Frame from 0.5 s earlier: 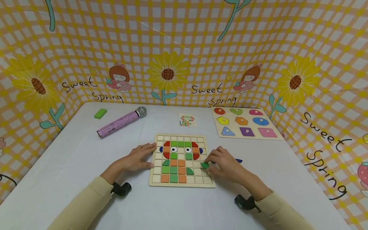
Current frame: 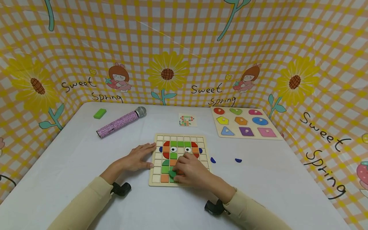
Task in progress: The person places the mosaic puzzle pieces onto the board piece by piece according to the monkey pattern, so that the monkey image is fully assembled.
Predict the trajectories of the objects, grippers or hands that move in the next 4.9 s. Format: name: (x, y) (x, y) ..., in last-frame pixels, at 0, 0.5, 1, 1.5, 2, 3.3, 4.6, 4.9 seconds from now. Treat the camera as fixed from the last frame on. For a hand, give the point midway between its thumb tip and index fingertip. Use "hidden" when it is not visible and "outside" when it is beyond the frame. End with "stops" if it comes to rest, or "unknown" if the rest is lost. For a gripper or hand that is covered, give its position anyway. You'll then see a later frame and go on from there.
green quarter-circle puzzle piece: (173, 174) (157, 178) stops
blue semicircle puzzle piece: (238, 160) (238, 160) (238, 160) (238, 160) (238, 160) (231, 161) (158, 167) (157, 170)
right hand: (183, 174) (168, 177) (170, 175) (209, 161) (246, 162) (237, 161) (167, 168) (168, 169)

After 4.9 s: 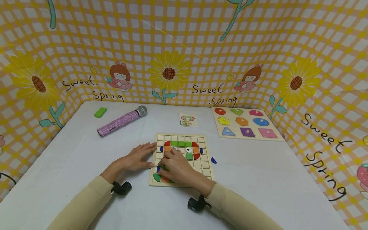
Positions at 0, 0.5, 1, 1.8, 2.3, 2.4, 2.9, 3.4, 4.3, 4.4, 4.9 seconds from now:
blue semicircle puzzle piece: (213, 160) (213, 160) (213, 160) (213, 159) (212, 155) (213, 155) (213, 154) (198, 158) (161, 160) (160, 160) (158, 162)
right hand: (169, 169) (168, 172) (198, 161) (225, 165) (223, 156) (222, 155) (221, 154) (206, 159) (170, 161) (169, 161) (170, 163)

